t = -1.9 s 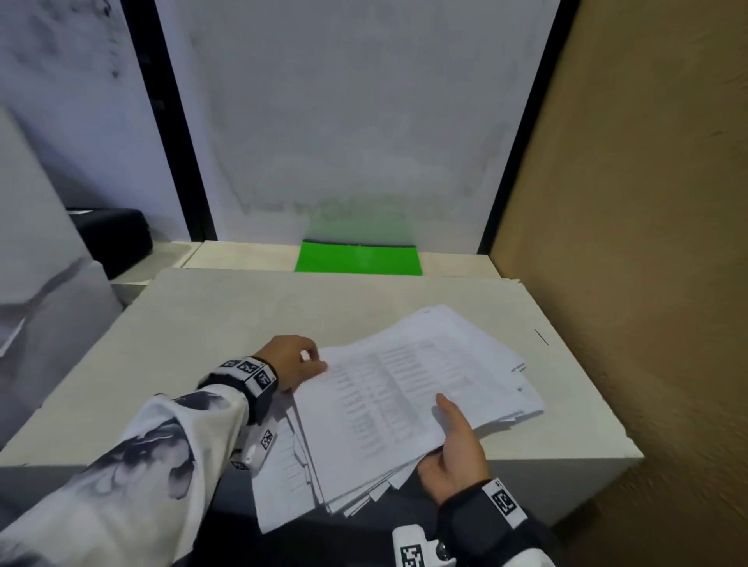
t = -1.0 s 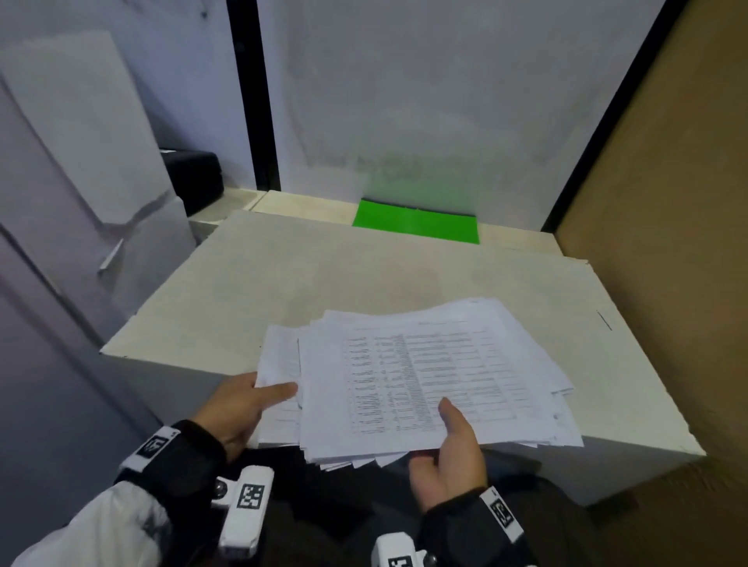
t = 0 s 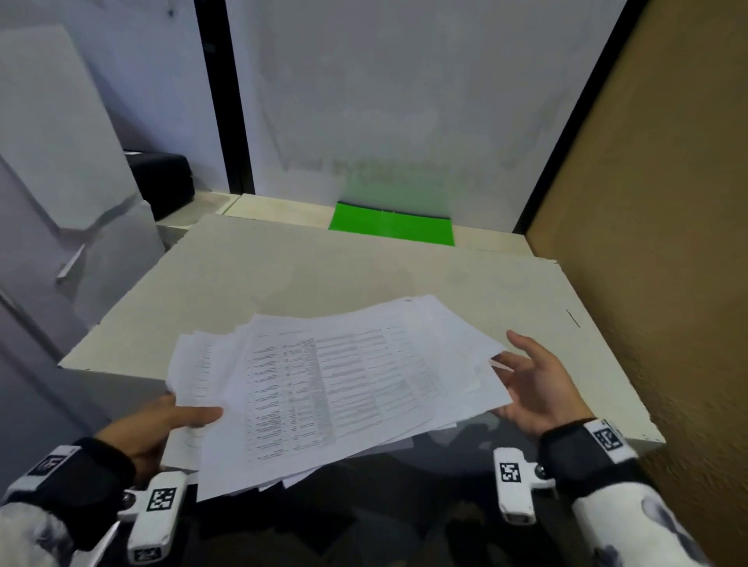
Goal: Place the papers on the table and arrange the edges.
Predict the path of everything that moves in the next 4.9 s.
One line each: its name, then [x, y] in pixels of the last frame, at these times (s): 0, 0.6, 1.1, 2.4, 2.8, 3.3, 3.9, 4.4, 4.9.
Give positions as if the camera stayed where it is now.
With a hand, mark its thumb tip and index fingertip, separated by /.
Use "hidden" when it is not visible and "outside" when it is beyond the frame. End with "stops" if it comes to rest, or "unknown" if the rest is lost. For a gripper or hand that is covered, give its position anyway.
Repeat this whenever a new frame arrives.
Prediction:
stack of printed white papers: [339, 392] [312, 377] [297, 382] [316, 273] [386, 255] [382, 284] [394, 247] [408, 253] [397, 271]
left hand: [228, 416]/[235, 398] [215, 399]/[232, 378] [193, 402]/[203, 391] [202, 316]/[198, 303] [272, 271]/[265, 257] [294, 293]/[279, 274] [285, 248]/[277, 226] [302, 252]/[287, 236] [307, 249]/[291, 232]
right hand: [503, 336]/[481, 351] [416, 393]/[401, 369] [413, 392]/[411, 391] [416, 346]/[408, 312] [462, 306]/[458, 269] [453, 327]/[453, 298] [479, 291]/[478, 260] [491, 296]/[498, 264] [482, 294]/[481, 266]

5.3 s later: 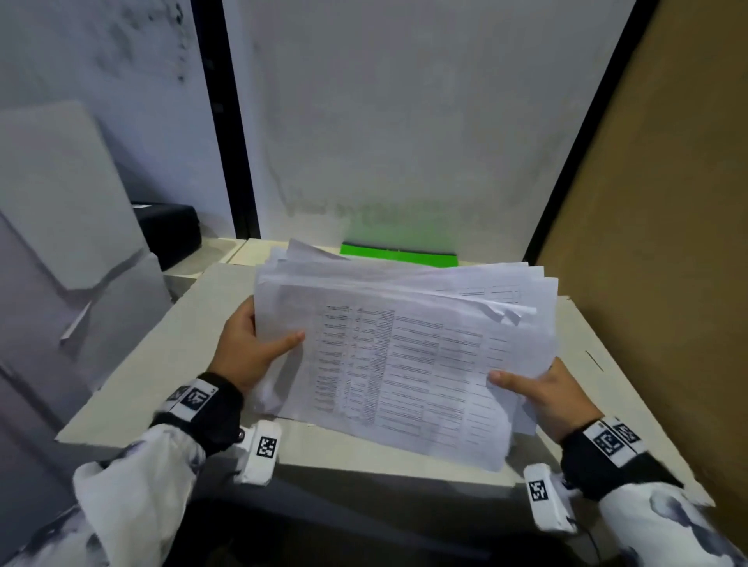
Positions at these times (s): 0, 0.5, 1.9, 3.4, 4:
stack of printed white papers: [403, 357] [409, 357] [401, 401] [415, 283] [407, 292]
left hand: [305, 335]/[287, 302] [379, 339]/[378, 278] [357, 339]/[335, 309] [366, 256]/[361, 231] [373, 293]/[342, 261]
right hand: [490, 377]/[489, 342] [490, 368]/[489, 337] [501, 317]/[511, 321] [468, 301]/[467, 283] [459, 315]/[478, 286]

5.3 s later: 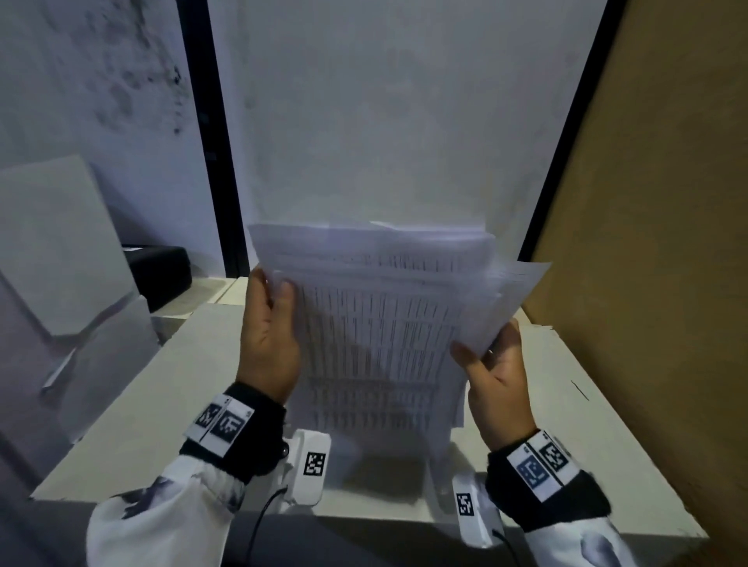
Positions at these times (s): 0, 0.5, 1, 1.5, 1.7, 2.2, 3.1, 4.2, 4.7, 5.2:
stack of printed white papers: [380, 339] [375, 334] [373, 339] [373, 329] [372, 327] [377, 328] [394, 327] [405, 282] [392, 299] [402, 312]
left hand: [286, 280]/[288, 259] [263, 225]/[280, 231] [342, 309]/[286, 252] [335, 309]/[281, 254] [333, 307]/[277, 248] [345, 307]/[254, 228] [357, 341]/[326, 308] [339, 311]/[321, 294] [351, 330]/[333, 298] [369, 305]/[340, 268]
right hand: [453, 342]/[478, 308] [438, 343]/[465, 303] [463, 315]/[467, 293] [505, 263]/[487, 252] [513, 252]/[490, 241] [511, 241]/[494, 219] [438, 354]/[443, 337] [461, 328]/[463, 304] [438, 353]/[442, 322] [440, 333]/[448, 309]

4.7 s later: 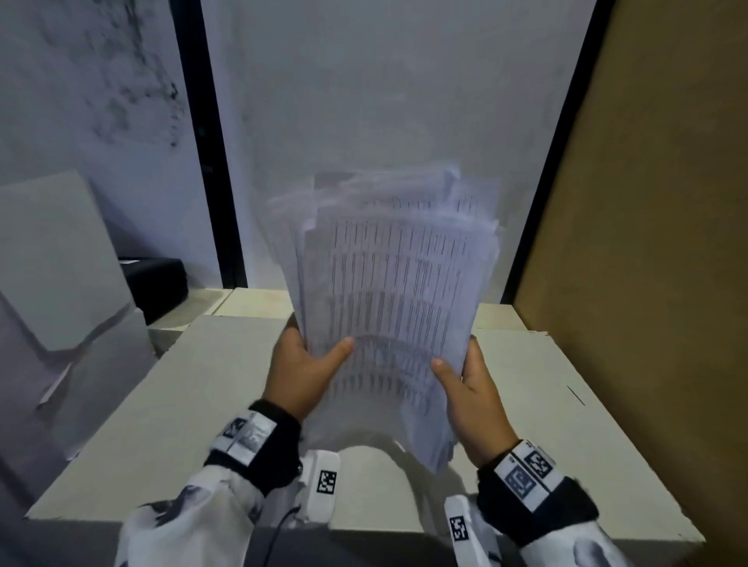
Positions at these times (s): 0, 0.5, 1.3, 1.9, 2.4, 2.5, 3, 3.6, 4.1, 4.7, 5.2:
stack of printed white papers: [388, 310] [398, 322] [391, 349] [391, 354] [396, 357] [396, 358] [386, 381] [402, 315] [389, 292] [399, 353] [405, 345]
left hand: [348, 340]/[330, 310] [366, 316]/[336, 280] [331, 255]/[295, 216] [307, 227]/[315, 226] [318, 230]/[321, 225] [312, 231]/[315, 227] [321, 251]/[326, 245] [332, 289]/[318, 255] [349, 312]/[342, 301] [368, 370]/[351, 342] [369, 382]/[346, 351]
right hand: [434, 362]/[438, 332] [436, 343]/[443, 318] [454, 320]/[478, 283] [480, 250]/[480, 255] [495, 238]/[484, 247] [506, 239]/[494, 251] [495, 312]/[476, 297] [438, 332]/[445, 296] [429, 306]/[438, 295] [431, 379]/[437, 364] [430, 392]/[434, 373]

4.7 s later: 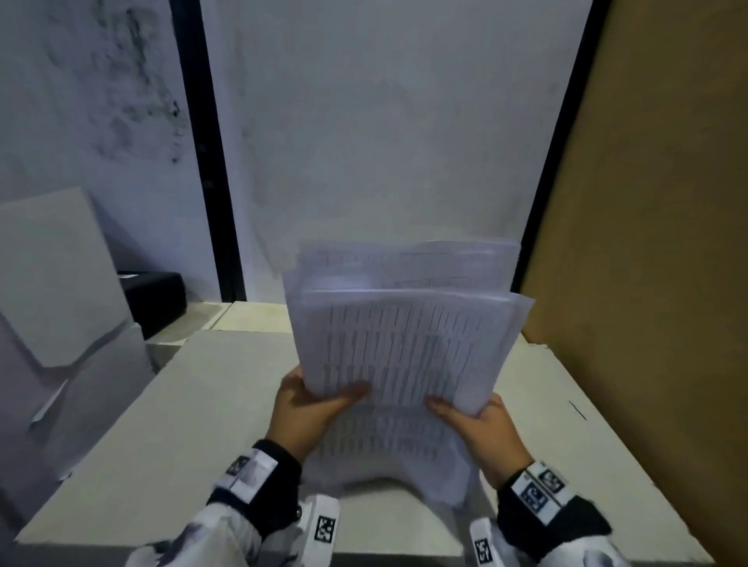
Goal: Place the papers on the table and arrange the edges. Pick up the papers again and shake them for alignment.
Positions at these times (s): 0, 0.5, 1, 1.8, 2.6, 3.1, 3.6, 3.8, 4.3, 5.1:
stack of printed white papers: [397, 368] [403, 359] [384, 355] [399, 348] [404, 350] [403, 382] [402, 383] [405, 384] [409, 387] [414, 390]
left hand: [366, 386]/[349, 357] [367, 398]/[345, 366] [363, 385]/[328, 351] [358, 334]/[337, 310] [358, 248]/[361, 242] [392, 292]/[383, 296] [364, 398]/[354, 394] [364, 401]/[358, 401] [368, 390]/[354, 397] [391, 414]/[365, 401]
right hand: [430, 395]/[436, 379] [429, 408]/[433, 388] [430, 405]/[435, 398] [438, 359]/[440, 350] [461, 293]/[492, 260] [451, 303]/[467, 273] [413, 416]/[431, 401] [431, 398]/[440, 385] [442, 379]/[452, 385] [434, 392]/[438, 383]

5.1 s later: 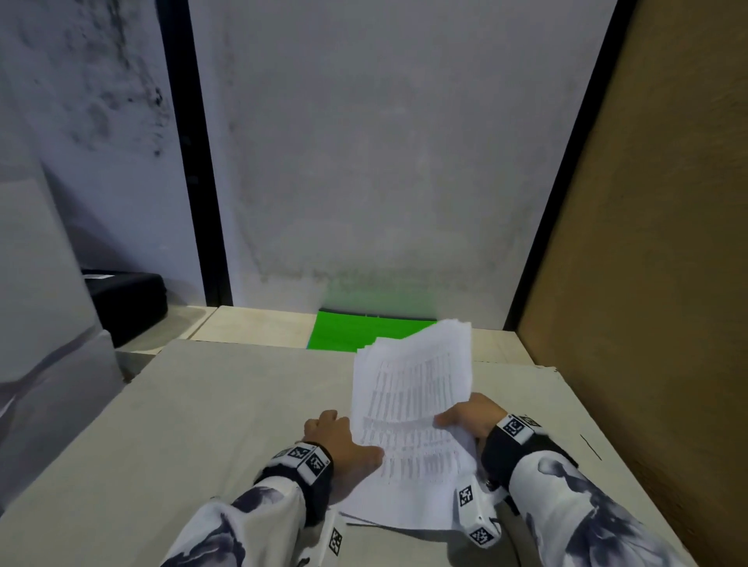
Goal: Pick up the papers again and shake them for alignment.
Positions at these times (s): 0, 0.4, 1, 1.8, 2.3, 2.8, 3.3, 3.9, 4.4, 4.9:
stack of printed white papers: [409, 423] [359, 336] [289, 351] outside outside [362, 350] [387, 386] [384, 364] [385, 365] [383, 402]
single printed white sheet: hidden [414, 506] [412, 421] [340, 475] [409, 383] [546, 202] [454, 222] [440, 190] [439, 191] [444, 256]
left hand: [381, 454]/[353, 433] [329, 377]/[320, 346] [261, 341]/[258, 319] outside/[194, 564] outside [243, 416]/[268, 360] [313, 385]/[311, 354] [302, 394]/[301, 357] [327, 403]/[332, 391] [334, 412]/[321, 381]
right hand: [431, 428]/[437, 415] [413, 389]/[408, 358] [408, 469]/[420, 460] outside outside [409, 467]/[415, 397] [455, 410]/[445, 384] [437, 401]/[433, 371] [437, 384]/[435, 356] [435, 434]/[437, 407]

